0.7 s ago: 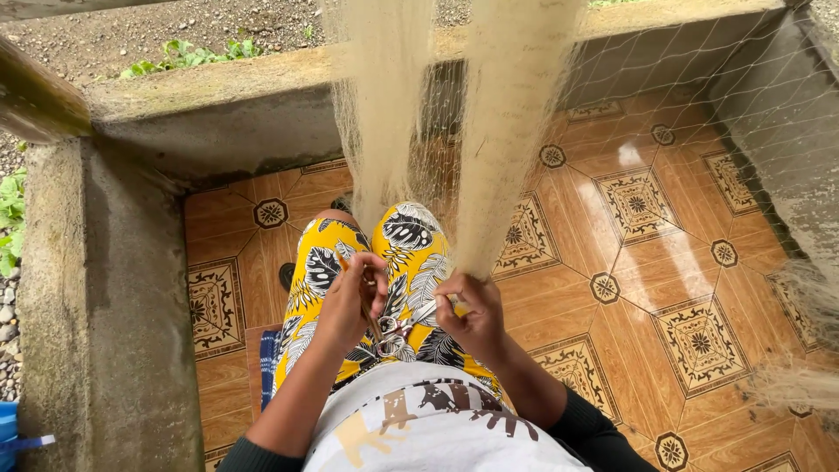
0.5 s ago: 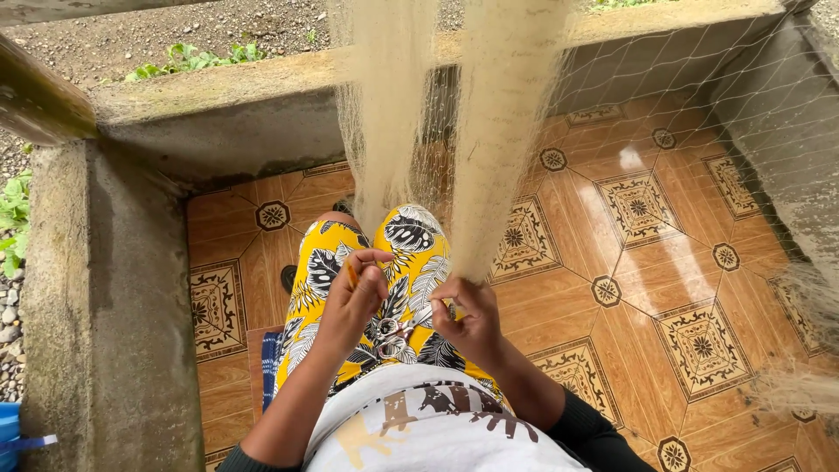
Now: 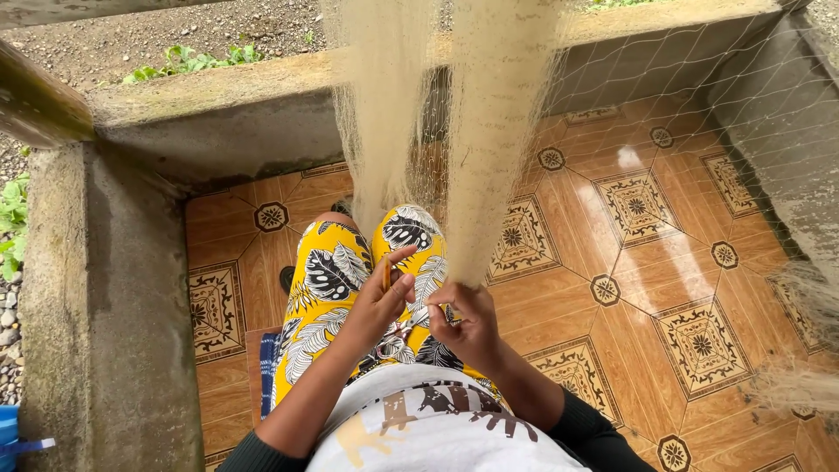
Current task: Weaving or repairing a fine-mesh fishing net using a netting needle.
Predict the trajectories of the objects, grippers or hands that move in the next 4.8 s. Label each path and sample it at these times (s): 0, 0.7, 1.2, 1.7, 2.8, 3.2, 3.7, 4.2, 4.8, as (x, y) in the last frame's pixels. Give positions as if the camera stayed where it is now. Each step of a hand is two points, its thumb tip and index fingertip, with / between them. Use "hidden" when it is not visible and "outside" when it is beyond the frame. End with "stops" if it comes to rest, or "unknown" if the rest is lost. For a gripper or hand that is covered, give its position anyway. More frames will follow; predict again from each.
orange netting needle: (385, 282) (419, 257) (385, 274) (383, 278) (399, 248) (395, 249) (402, 246) (377, 279) (416, 274)
cream fine-mesh fishing net bundle: (492, 142) (498, 147) (485, 147) (495, 155) (547, 186) (538, 186) (544, 180) (552, 172) (566, 176)
left hand: (409, 276)/(414, 250) (435, 249)/(452, 230) (401, 264)/(424, 264) (398, 270)/(424, 273) (424, 237)/(443, 246) (422, 238)/(441, 247) (426, 237)/(445, 245) (388, 248)/(405, 229) (407, 267)/(417, 244)
right hand: (434, 307)/(427, 309) (431, 306)/(425, 305) (433, 293)/(427, 294) (439, 284)/(436, 285) (491, 236)/(486, 226) (481, 232)/(475, 225) (484, 242)/(483, 237) (498, 236)/(498, 235) (500, 235)/(502, 234)

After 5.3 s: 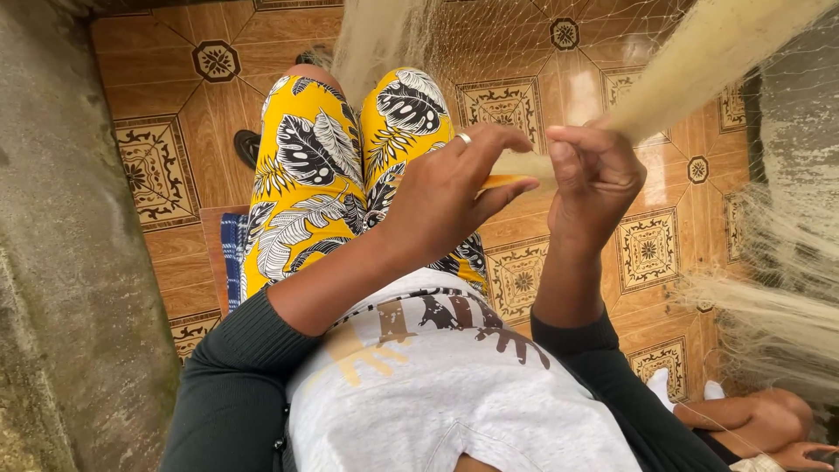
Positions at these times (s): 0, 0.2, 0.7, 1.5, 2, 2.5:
orange netting needle: (496, 182) (487, 189) (449, 188) (451, 129) (511, 88) (464, 194)
cream fine-mesh fishing net bundle: (684, 71) (675, 74) (670, 71) (673, 85) (681, 96) (692, 100)
left hand: (527, 186)/(531, 148) (514, 185)/(519, 180) (491, 180)/(498, 189) (508, 126)/(513, 144) (565, 97)/(540, 120) (495, 187)/(505, 155)
right hand: (552, 146)/(555, 137) (549, 143)/(552, 134) (558, 150)/(551, 143) (537, 163)/(537, 157) (546, 170)/(544, 171) (569, 175)/(574, 178)

